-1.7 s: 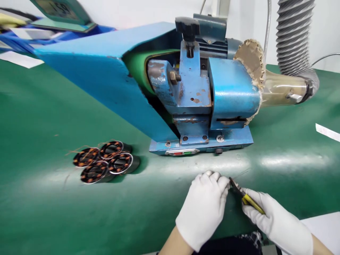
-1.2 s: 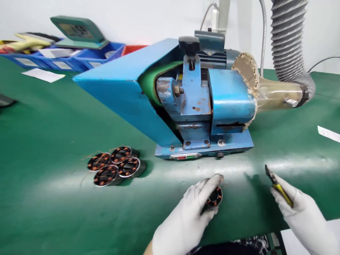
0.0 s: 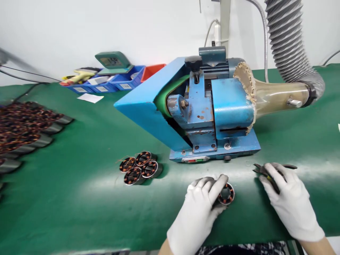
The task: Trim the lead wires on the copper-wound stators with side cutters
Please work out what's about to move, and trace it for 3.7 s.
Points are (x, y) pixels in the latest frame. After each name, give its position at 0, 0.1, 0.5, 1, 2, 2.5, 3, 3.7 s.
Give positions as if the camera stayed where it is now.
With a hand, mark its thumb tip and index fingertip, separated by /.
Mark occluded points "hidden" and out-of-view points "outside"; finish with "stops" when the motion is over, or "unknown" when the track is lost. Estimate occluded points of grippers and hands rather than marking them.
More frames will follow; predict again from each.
yellow-handled side cutters: (269, 174) (279, 176) stops
copper-wound stator: (225, 194) (230, 194) (228, 192) (225, 215) (230, 230) (235, 246) (218, 208) (215, 211)
left hand: (218, 205)/(228, 180) (226, 210)/(219, 175) (226, 202)/(226, 175) (241, 227)/(235, 199) (224, 204)/(233, 214) unknown
right hand: (265, 178)/(265, 167) (253, 190)/(252, 175) (232, 198)/(238, 198) (259, 224)/(252, 197) (256, 201)/(246, 179) (240, 199)/(238, 185) (227, 215)/(227, 202) (223, 244)/(221, 207)

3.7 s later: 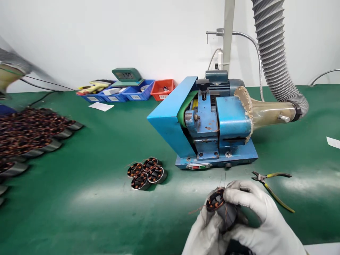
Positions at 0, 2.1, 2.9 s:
yellow-handled side cutters: (268, 183) (268, 183) (271, 191)
copper-wound stator: (220, 207) (232, 227) hidden
right hand: (227, 238)/(226, 198) (233, 202)/(232, 196) (269, 191)/(263, 186)

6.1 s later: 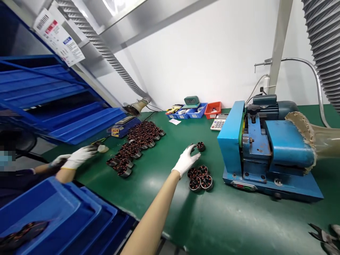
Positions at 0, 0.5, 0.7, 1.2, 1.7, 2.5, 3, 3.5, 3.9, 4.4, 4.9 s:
copper-wound stator: (206, 182) (236, 212) (265, 235) (267, 236) (269, 236) (271, 248) (270, 240) (268, 238) (265, 235) (266, 233) (270, 238)
left hand: (202, 154)/(200, 149) (232, 217)/(236, 210) (252, 246)/(255, 214) (269, 247)/(260, 210) (269, 247)/(264, 216) outside/(267, 224) (270, 241)/(267, 221) (273, 246)/(265, 222) (269, 241)/(267, 214) outside/(268, 212) (285, 254)/(273, 208)

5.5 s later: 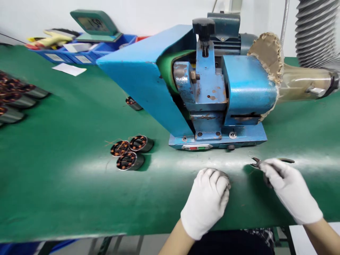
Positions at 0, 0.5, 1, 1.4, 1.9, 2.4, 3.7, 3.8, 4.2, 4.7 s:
yellow-handled side cutters: (268, 168) (273, 171) (273, 171) (273, 171) (273, 171) (273, 171) (264, 197) (254, 202) (248, 197) (252, 190)
copper-wound stator: (223, 184) (217, 186) (217, 194) (213, 213) (218, 206) (220, 188) (223, 184) stops
left hand: (225, 186)/(229, 187) (222, 192)/(220, 171) (224, 202)/(226, 186) (219, 218)/(227, 211) (224, 211)/(229, 201) (217, 201)/(228, 196) (224, 184)/(228, 186) stops
right hand: (258, 169)/(257, 173) (233, 181)/(225, 179) (236, 186)/(231, 194) (236, 191)/(239, 203) (240, 191)/(234, 194) (232, 183)/(230, 193) (262, 198)/(255, 191) (253, 210)/(249, 211) (247, 206)/(250, 212) (245, 194)/(248, 205)

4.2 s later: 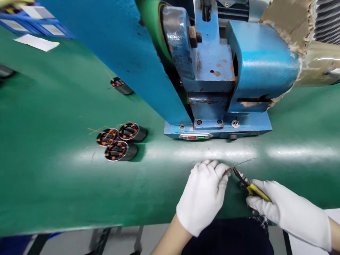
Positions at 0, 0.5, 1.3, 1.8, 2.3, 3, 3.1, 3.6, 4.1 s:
yellow-handled side cutters: (251, 188) (256, 181) (276, 159) (331, 172) stops
copper-wound stator: (224, 175) (225, 175) (226, 180) (242, 182) (243, 181) (246, 218) (246, 230) (233, 205) (232, 196)
left hand: (223, 175)/(229, 175) (223, 175)/(228, 177) (230, 190)/(226, 176) (226, 198)/(239, 183) (241, 198)/(243, 178) (246, 233)/(245, 226) (249, 233)/(245, 230) (235, 217)/(236, 206) (233, 209)/(233, 200)
right hand: (248, 196)/(250, 201) (246, 185)/(249, 195) (270, 161)/(273, 148) (259, 175)/(240, 177) (255, 195)/(243, 168) (266, 209)/(263, 193) (251, 231)/(250, 234) (259, 199)/(253, 184) (321, 161)/(306, 169)

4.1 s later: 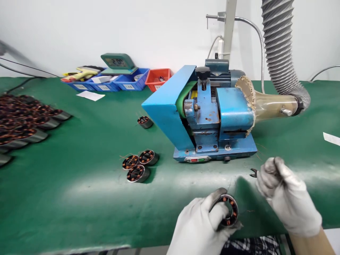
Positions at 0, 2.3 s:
left hand: (229, 224)/(227, 213) (236, 213)/(229, 194)
right hand: (274, 169)/(269, 177) (285, 157)/(278, 155)

